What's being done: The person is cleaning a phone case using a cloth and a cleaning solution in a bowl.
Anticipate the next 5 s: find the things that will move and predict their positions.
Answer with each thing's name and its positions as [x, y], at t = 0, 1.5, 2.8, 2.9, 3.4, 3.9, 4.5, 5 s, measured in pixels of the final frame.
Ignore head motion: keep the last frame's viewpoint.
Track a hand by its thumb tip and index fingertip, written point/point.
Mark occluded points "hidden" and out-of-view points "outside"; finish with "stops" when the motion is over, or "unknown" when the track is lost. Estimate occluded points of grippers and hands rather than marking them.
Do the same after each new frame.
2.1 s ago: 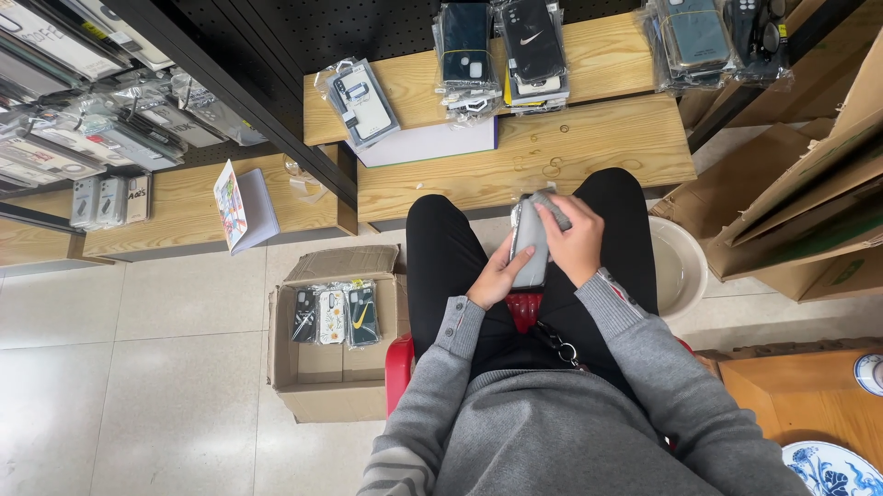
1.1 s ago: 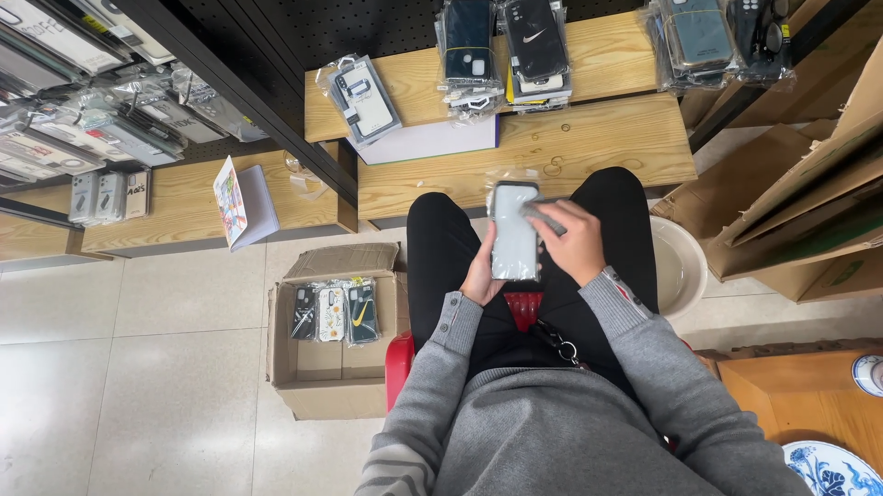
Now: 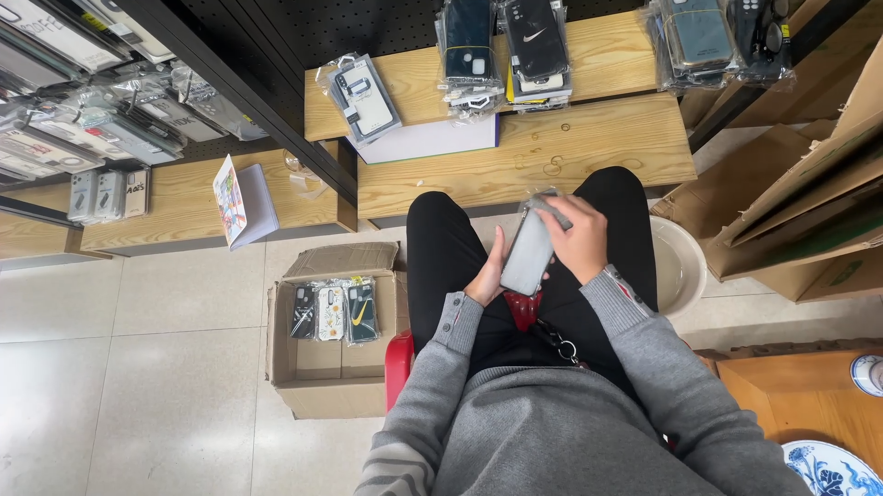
black phone case in clear plastic sleeve: [530, 248] [501, 226] [529, 232] [512, 230] [508, 230] [524, 244] [527, 245] [508, 232]
small gray cloth: [549, 212] [520, 237] [545, 218] [537, 222] [502, 257] [550, 210] [557, 209] [522, 228]
left hand: [501, 222]/[539, 232] [459, 217]/[501, 210] [499, 226]/[522, 208] [498, 226]/[522, 213] [486, 228]/[509, 235] [509, 233]/[536, 241] [506, 241]/[535, 245] [488, 232]/[518, 233]
right hand: [535, 212]/[537, 204] [508, 238]/[505, 230] [531, 214]/[535, 210] [524, 220]/[527, 217] [498, 249]/[495, 244] [537, 206]/[539, 202] [543, 206]/[547, 200] [516, 230]/[515, 222]

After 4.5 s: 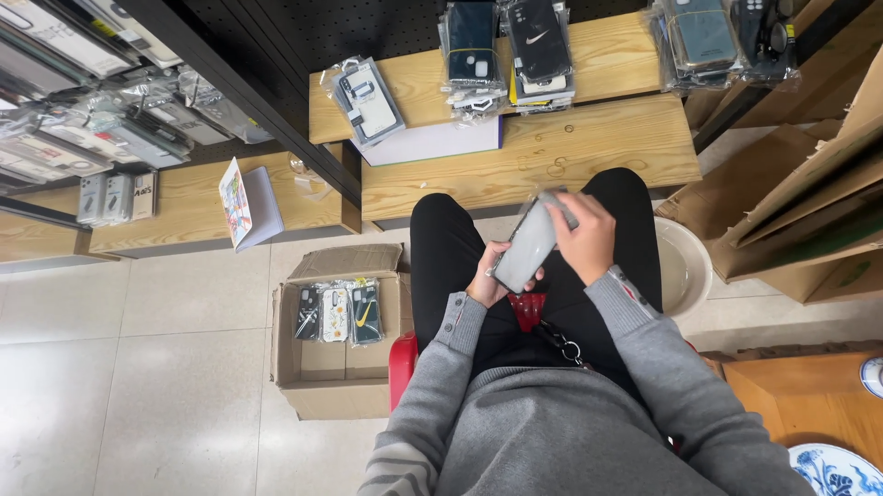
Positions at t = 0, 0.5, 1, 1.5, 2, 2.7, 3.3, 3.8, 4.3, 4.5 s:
black phone case in clear plastic sleeve: [528, 245] [510, 233] [517, 237] [508, 231] [515, 237] [508, 225] [528, 237] [533, 244] [514, 229] [519, 231]
small gray cloth: [559, 209] [524, 229] [525, 229] [521, 233] [558, 208] [559, 208] [559, 201] [553, 205] [527, 223] [511, 235]
left hand: [508, 242]/[537, 246] [489, 232]/[520, 233] [500, 235]/[531, 245] [487, 230]/[520, 234] [491, 233]/[528, 236] [487, 231]/[506, 225] [529, 250]/[524, 235] [536, 260]/[542, 243] [500, 226]/[526, 230] [482, 225]/[525, 232]
right hand: [545, 207]/[548, 201] [518, 230]/[516, 222] [519, 226]/[517, 221] [514, 234]/[515, 228] [546, 205]/[548, 200] [556, 192]/[558, 187] [549, 201]/[552, 195] [544, 205]/[545, 196] [521, 228]/[519, 218] [510, 239]/[504, 232]

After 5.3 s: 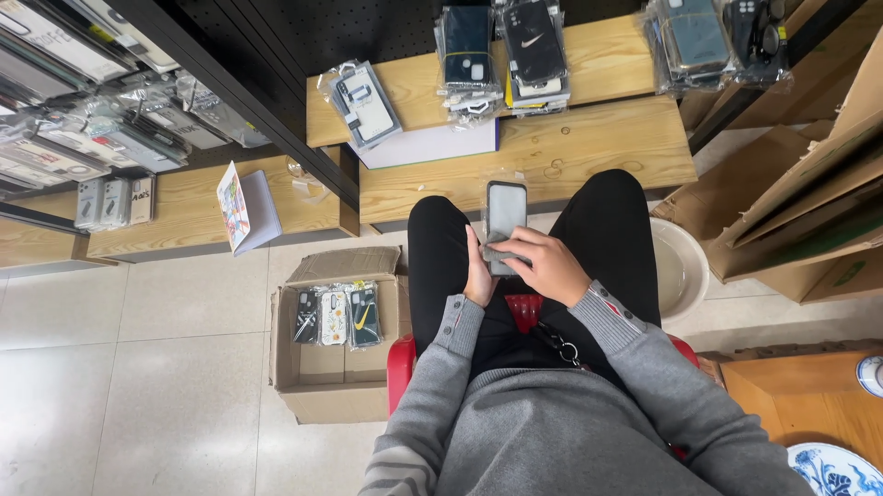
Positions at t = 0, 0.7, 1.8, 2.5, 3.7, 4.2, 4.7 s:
black phone case in clear plastic sleeve: [506, 226] [511, 226] [538, 249] [498, 221] [530, 235] [525, 233] [515, 226]
small gray cloth: [501, 254] [526, 225] [542, 211] [522, 229] [563, 203] [558, 201] [541, 206]
left hand: [468, 226]/[509, 224] [502, 229]/[502, 227] [546, 247]/[546, 243] [497, 220]/[493, 216] [528, 238]/[536, 234] [524, 235]/[535, 234] [513, 229]/[532, 233]
right hand: [504, 255]/[495, 249] [524, 231]/[521, 221] [537, 212]/[534, 201] [523, 236]/[516, 228] [552, 201]/[551, 193] [547, 203]/[546, 194] [537, 211]/[536, 204]

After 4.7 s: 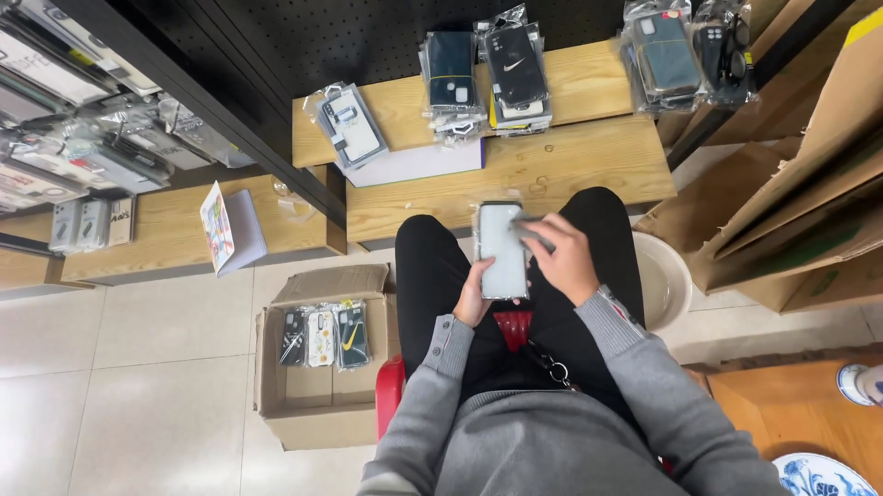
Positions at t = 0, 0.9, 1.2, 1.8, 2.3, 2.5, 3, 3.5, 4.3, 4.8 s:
black phone case in clear plastic sleeve: [502, 251] [492, 251] [494, 249] [509, 258] [520, 266] [516, 266] [512, 258] [511, 259] [501, 252] [495, 257]
small gray cloth: [527, 231] [521, 240] [496, 263] [506, 254] [533, 232] [521, 235] [529, 234] [510, 243] [506, 259] [550, 227]
left hand: [500, 255]/[519, 257] [476, 245]/[509, 252] [471, 245]/[507, 250] [484, 248]/[519, 259] [505, 252]/[538, 272] [504, 255]/[531, 266] [498, 248]/[528, 261] [494, 248]/[525, 267] [480, 246]/[510, 247] [505, 255]/[498, 246]
right hand: [523, 237]/[522, 230] [514, 245]/[507, 235] [497, 268]/[489, 260] [504, 258]/[496, 248] [524, 236]/[519, 224] [516, 244]/[511, 233] [524, 238]/[519, 228] [509, 249]/[503, 240] [503, 264]/[498, 258] [543, 226]/[543, 220]

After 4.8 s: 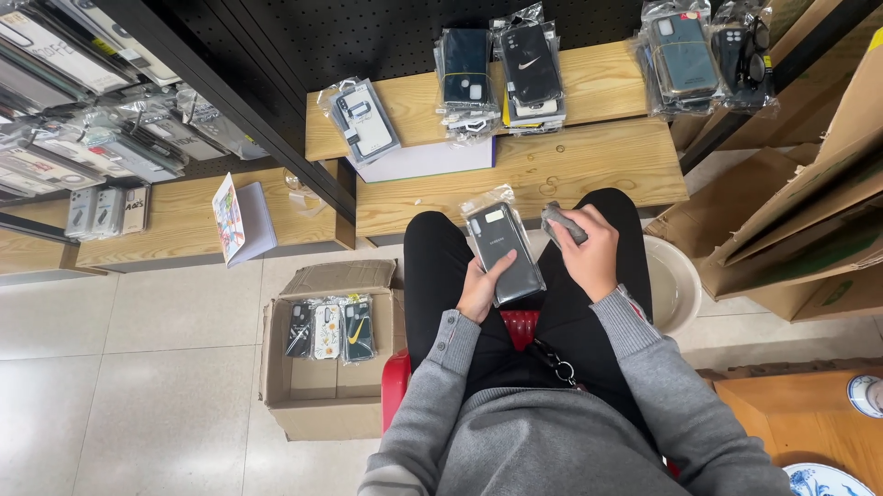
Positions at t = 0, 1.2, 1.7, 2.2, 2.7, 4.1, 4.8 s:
black phone case in clear plastic sleeve: [505, 252] [512, 262] [503, 260] [499, 258] [483, 251] [500, 254] [502, 255]
small gray cloth: [561, 223] [521, 244] [504, 258] [496, 266] [491, 274] [521, 246] [512, 252]
left hand: [516, 250]/[508, 242] [490, 239]/[514, 236] [481, 240]/[512, 244] [477, 231]/[507, 229] [452, 238]/[493, 231] [489, 241]/[504, 246] [494, 243]/[501, 235]
right hand: [555, 221]/[555, 216] [520, 249]/[513, 242] [509, 261]/[502, 255] [502, 267]/[493, 260] [493, 274]/[484, 268] [517, 251]/[513, 242] [511, 255]/[505, 247]

